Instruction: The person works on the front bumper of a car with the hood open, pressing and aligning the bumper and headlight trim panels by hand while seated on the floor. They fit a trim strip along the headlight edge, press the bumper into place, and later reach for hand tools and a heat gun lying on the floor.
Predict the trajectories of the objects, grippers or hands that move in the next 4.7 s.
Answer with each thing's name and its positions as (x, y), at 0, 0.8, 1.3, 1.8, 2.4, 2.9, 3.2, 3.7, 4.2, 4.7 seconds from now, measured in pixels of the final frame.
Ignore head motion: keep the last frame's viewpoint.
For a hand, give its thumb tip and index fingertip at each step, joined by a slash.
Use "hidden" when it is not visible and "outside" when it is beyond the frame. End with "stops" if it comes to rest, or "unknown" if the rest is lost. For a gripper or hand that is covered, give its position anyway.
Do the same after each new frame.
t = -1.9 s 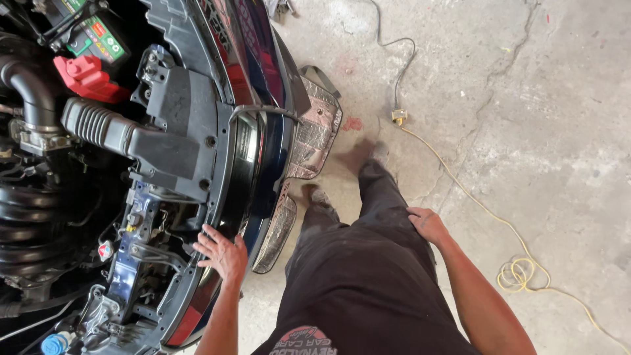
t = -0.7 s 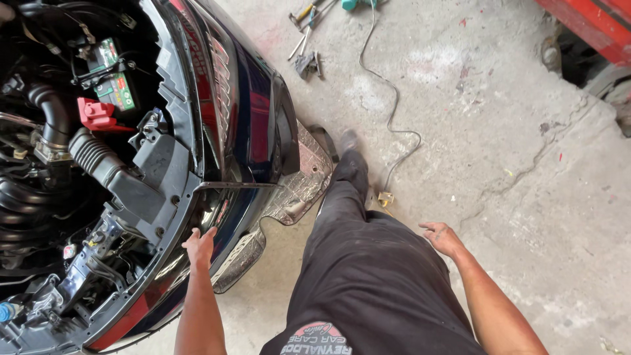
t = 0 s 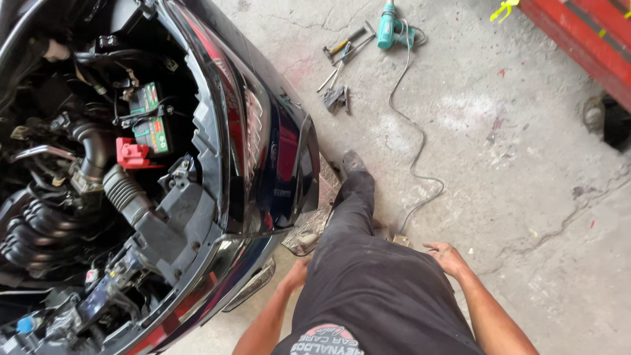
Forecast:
left hand: (319, 261)/(324, 254) (331, 179)/(329, 175) (357, 152)/(347, 145) (369, 157)/(370, 159) (383, 164)/(385, 168) (400, 140)/(400, 147) (411, 144)/(412, 150) (406, 134)/(408, 138) (437, 109)/(440, 117) (240, 111)/(220, 119)
right hand: (425, 250)/(419, 240) (401, 141)/(400, 142) (411, 87)/(408, 90) (416, 74)/(417, 77) (432, 73)/(434, 78) (423, 42)/(422, 46) (459, 60)/(459, 62) (468, 46)/(470, 50) (444, 42)/(449, 46) (293, 49)/(286, 49)

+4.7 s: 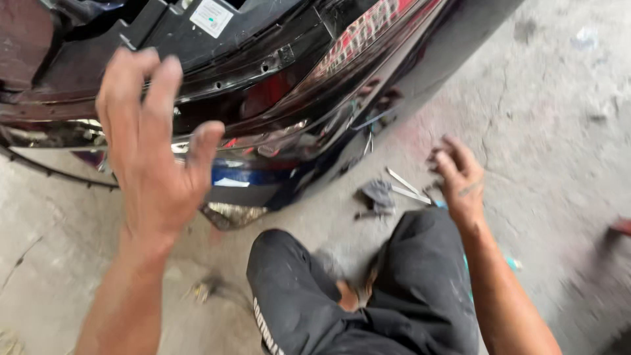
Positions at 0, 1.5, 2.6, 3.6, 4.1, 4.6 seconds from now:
dark blue front bumper: (268, 183) (268, 183) (276, 168) (274, 168) (277, 168) (286, 173)
left hand: (219, 128)/(175, 78) (198, 74)/(177, 31) (133, 54)/(135, 31) (162, 62)/(176, 59) (165, 51)/(173, 53) (153, 50)/(153, 32)
right hand: (441, 157)/(444, 141) (496, 16)/(466, 26) (482, 21)/(454, 24) (483, 19)/(451, 45) (482, 29)/(451, 47) (492, 36)/(460, 51)

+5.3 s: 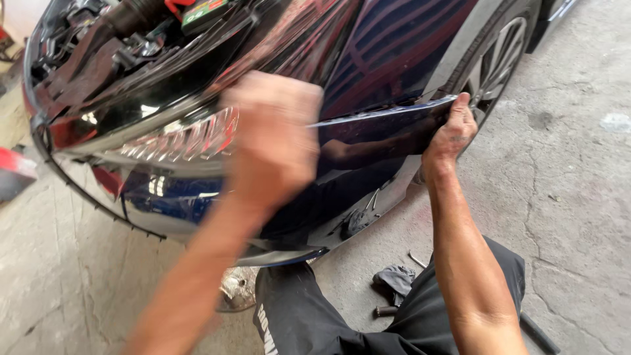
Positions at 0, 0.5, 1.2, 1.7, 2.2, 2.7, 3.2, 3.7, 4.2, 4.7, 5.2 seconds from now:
dark blue front bumper: (261, 217) (254, 210) (251, 209) (241, 219) (229, 217) (241, 214) (211, 225) (268, 207) (269, 211) (249, 217) (231, 216)
left hand: (303, 118)/(304, 81) (372, 126)/(371, 117) (364, 143)/(366, 112) (383, 113)/(378, 112) (384, 113)/(378, 103) (394, 121)/(385, 117) (384, 128)/(376, 108) (285, 197)/(258, 169) (278, 202)/(255, 180) (243, 199)/(225, 179) (253, 214)/(228, 182)
right hand: (473, 87)/(447, 108) (483, 92)/(456, 108) (379, 97)/(392, 108) (390, 78)/(412, 102) (393, 80)/(407, 90) (396, 71)/(410, 89) (395, 82)/(411, 102) (392, 94)/(405, 115) (383, 97)/(399, 120) (387, 97)/(401, 119) (315, 163)/(305, 134)

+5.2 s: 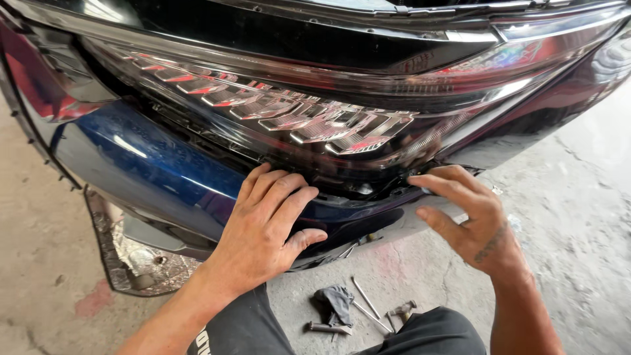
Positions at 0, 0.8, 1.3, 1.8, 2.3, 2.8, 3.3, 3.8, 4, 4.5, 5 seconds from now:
dark blue front bumper: (286, 227) (284, 224) (278, 223) (286, 224) (327, 238) (315, 241) (322, 244) (328, 253) (336, 252) (328, 242) (335, 250)
left hand: (325, 239)/(312, 191) (325, 240)/(314, 199) (292, 224)/(285, 184) (371, 234)/(376, 197) (372, 227)/(375, 203) (372, 226)/(372, 204) (367, 229)/(368, 206) (365, 230)/(365, 205) (367, 229)/(367, 204) (367, 229)/(365, 205) (388, 225)/(404, 191)
right hand: (414, 212)/(412, 178) (406, 218)/(397, 190) (410, 212)/(414, 185) (443, 203)/(455, 183) (439, 185)/(453, 189) (426, 168)/(445, 187) (419, 170)/(445, 186) (440, 188)/(462, 177) (408, 200)/(438, 178) (419, 215)/(431, 192) (412, 215)/(420, 189)

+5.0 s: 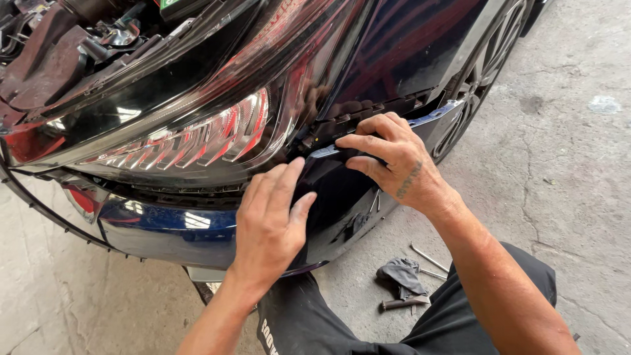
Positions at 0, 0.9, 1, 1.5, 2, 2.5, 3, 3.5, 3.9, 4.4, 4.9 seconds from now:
dark blue front bumper: (266, 235) (281, 236) (281, 235) (261, 239) (303, 225) (304, 217) (302, 218) (304, 214) (284, 220) (276, 224) (251, 236)
left hand: (309, 192)/(295, 158) (334, 169)/(324, 145) (336, 170)/(326, 146) (315, 185)/(312, 152) (169, 265)/(162, 261) (181, 255)/(172, 253) (185, 259)/(166, 257) (197, 263)/(172, 260) (176, 262)/(147, 259) (152, 195)/(142, 181) (189, 208)/(179, 188)
right hand: (349, 169)/(342, 142) (342, 160)/(334, 140) (343, 162)/(336, 140) (381, 147)/(382, 127) (413, 133)/(425, 120) (407, 123)/(413, 108) (414, 121)/(423, 107) (431, 114)/(438, 103) (422, 119)/(421, 114) (413, 124)/(411, 118) (393, 133)/(393, 122)

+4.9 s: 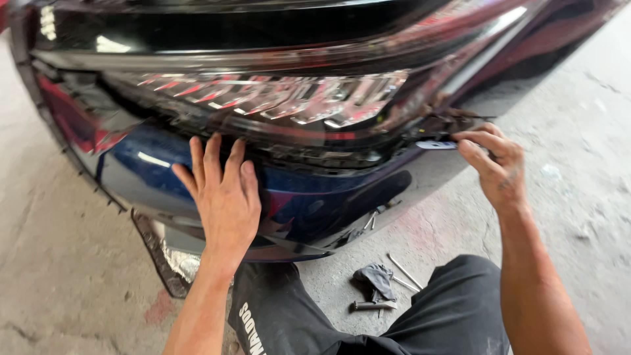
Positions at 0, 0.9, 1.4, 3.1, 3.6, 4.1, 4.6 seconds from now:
dark blue front bumper: (301, 209) (288, 213) (288, 212) (282, 169) (292, 200) (290, 208) (284, 206)
left hand: (246, 164)/(238, 140) (266, 179)/(261, 159) (260, 189)/(243, 164) unknown
right hand: (461, 147)/(457, 138) (428, 201)/(426, 187) (426, 202)/(423, 190) (395, 212)/(374, 205) (405, 205)/(390, 199) (403, 204)/(377, 197) (401, 206)/(374, 204)

